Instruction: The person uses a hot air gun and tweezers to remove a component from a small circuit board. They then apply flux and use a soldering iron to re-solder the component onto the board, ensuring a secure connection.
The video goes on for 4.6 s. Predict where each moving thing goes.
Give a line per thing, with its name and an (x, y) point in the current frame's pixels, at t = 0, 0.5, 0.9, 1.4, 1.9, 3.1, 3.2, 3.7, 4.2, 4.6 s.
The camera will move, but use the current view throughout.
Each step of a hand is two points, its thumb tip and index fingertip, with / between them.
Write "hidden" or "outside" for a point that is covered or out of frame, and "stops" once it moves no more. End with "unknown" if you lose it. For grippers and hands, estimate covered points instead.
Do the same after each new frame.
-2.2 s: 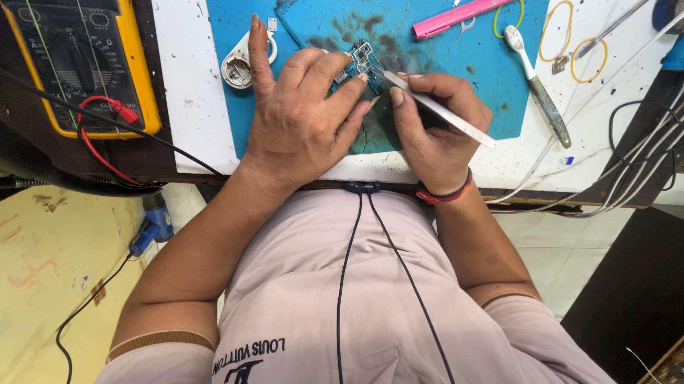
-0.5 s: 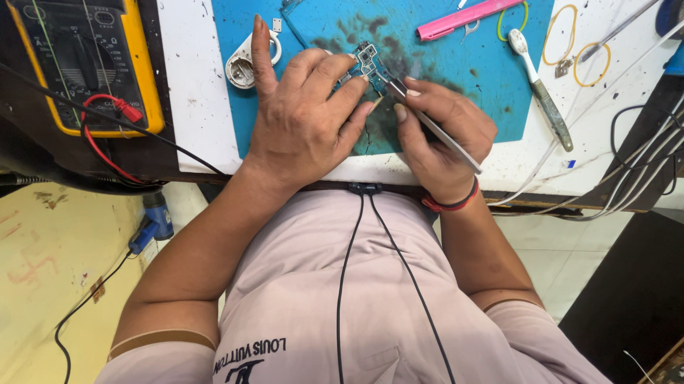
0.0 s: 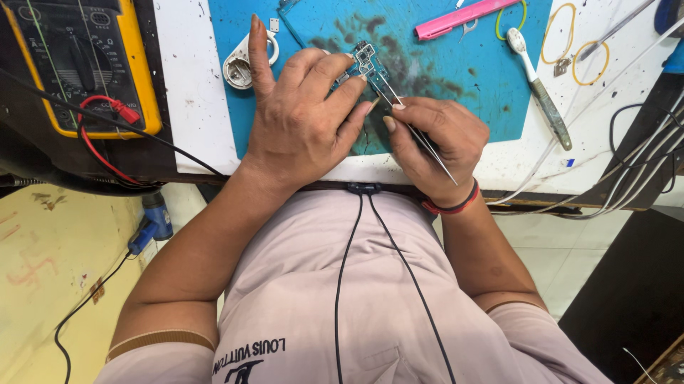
metal tweezers: (417, 132) (417, 132) (416, 132) (431, 117) (470, 71) (461, 74) (460, 69) (460, 59) (459, 48) (461, 47)
right hand: (390, 118)/(399, 109) (391, 116)/(400, 108) (392, 116)/(399, 108) (408, 103)/(425, 92) (417, 66)/(442, 56) (409, 70)/(429, 56) (415, 66)/(435, 60) (412, 60)/(428, 59) (410, 57)/(427, 45) (412, 55)/(428, 50)

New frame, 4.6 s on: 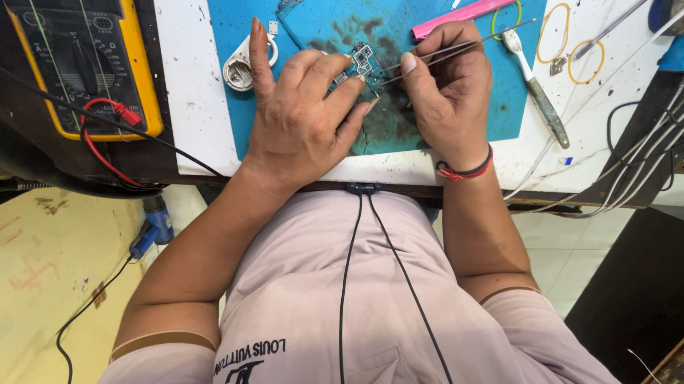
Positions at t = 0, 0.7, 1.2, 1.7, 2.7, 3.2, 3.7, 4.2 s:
metal tweezers: (456, 49) (459, 53) (460, 53) (461, 53) (455, 76) (490, 60) (435, 113) (429, 107)
left hand: (359, 107)/(353, 88) (359, 107)/(353, 88) (360, 107)/(354, 88) (360, 108)/(353, 89) (367, 118)/(361, 93) (372, 119)/(341, 121) (358, 111)/(356, 88) (361, 107)/(357, 87)
right hand: (409, 57)/(424, 53) (411, 58)/(427, 59) (411, 58)/(427, 58) (412, 59)/(427, 51) (404, 85)/(424, 75) (455, 52)/(466, 43) (402, 94)/(425, 92) (396, 88)/(418, 83)

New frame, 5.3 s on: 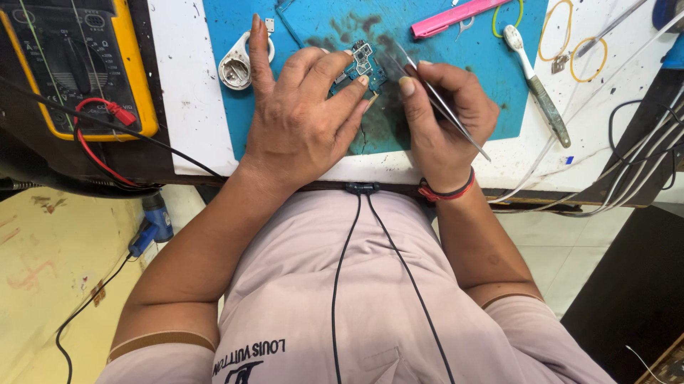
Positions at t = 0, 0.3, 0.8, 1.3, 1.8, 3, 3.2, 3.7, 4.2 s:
metal tweezers: (439, 103) (430, 110) (432, 108) (432, 111) (432, 110) (432, 110) (429, 108) (432, 110) (437, 129)
right hand: (406, 81)/(423, 67) (398, 86)/(407, 74) (396, 86)/(400, 74) (400, 88)/(402, 81) (402, 89)/(405, 82) (399, 86)/(402, 79) (397, 85)/(399, 75) (401, 87)/(403, 80) (384, 117)/(396, 110)

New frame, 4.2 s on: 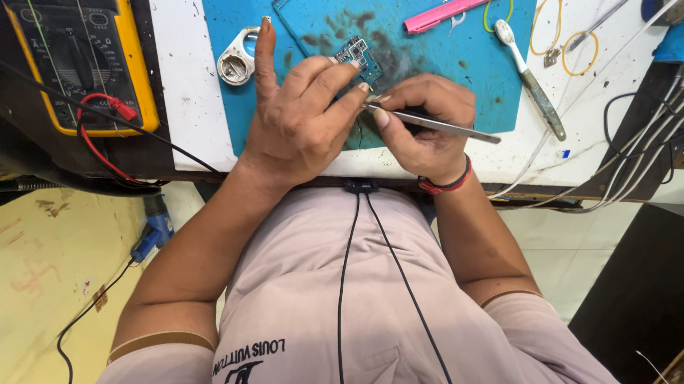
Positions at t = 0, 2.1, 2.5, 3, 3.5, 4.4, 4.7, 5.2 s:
metal tweezers: (433, 124) (445, 80) (447, 92) (465, 93) (442, 73) (442, 87) (428, 100) (426, 104)
black and yellow hot air gun: hidden hidden (165, 198) (204, 166) outside (238, 1) (245, 0) (251, 0)
left hand: (354, 102)/(356, 89) outside (72, 255)/(90, 239) (210, 143)/(197, 142) outside outside/(279, 3) outside outside
right hand: (380, 113)/(392, 105) (418, 58)/(430, 34) (422, 65)/(436, 41) (466, 88)/(465, 34) (424, 60)/(443, 42) (419, 77)/(428, 56) (402, 89)/(412, 74) (401, 89)/(408, 79)

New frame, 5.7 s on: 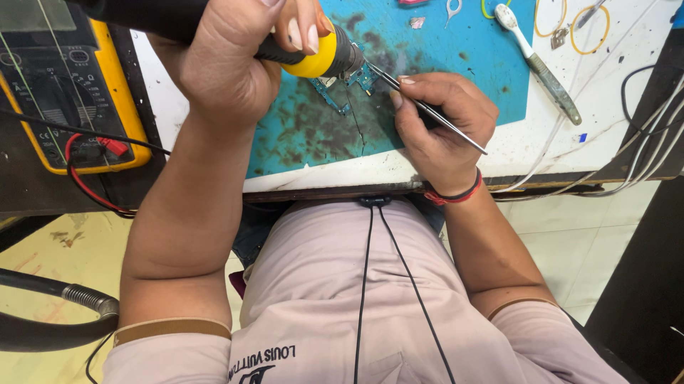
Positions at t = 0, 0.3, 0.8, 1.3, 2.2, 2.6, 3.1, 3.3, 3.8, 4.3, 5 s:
left hand: outside/(285, 16) outside/(286, 12) outside/(284, 12) (262, 1)/(283, 15) outside/(287, 10) outside/(289, 17) outside/(295, 25) outside/(296, 24) outside/(293, 29) (268, 6)/(288, 17) (263, 6)/(285, 21)

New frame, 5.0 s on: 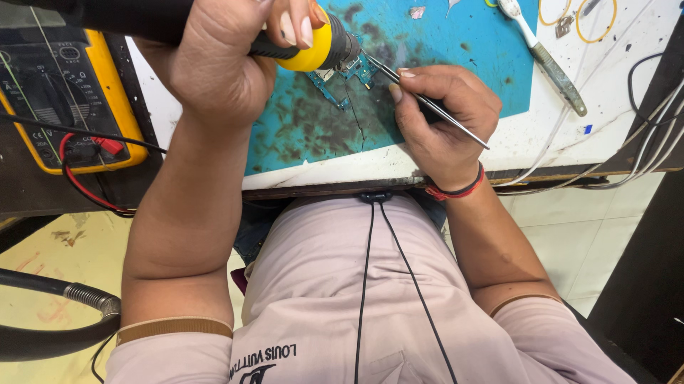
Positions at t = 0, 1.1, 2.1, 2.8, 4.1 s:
metal tweezers: (427, 101) (427, 102) (429, 102) (428, 103) (441, 97)
left hand: outside/(274, 15) outside/(281, 11) (251, 14)/(279, 17) (261, 5)/(282, 14) (225, 13)/(267, 14)
right hand: (397, 87)/(406, 81) (399, 87)/(406, 81) (400, 88)/(408, 82) (400, 87)/(408, 81) (411, 78)/(420, 70)

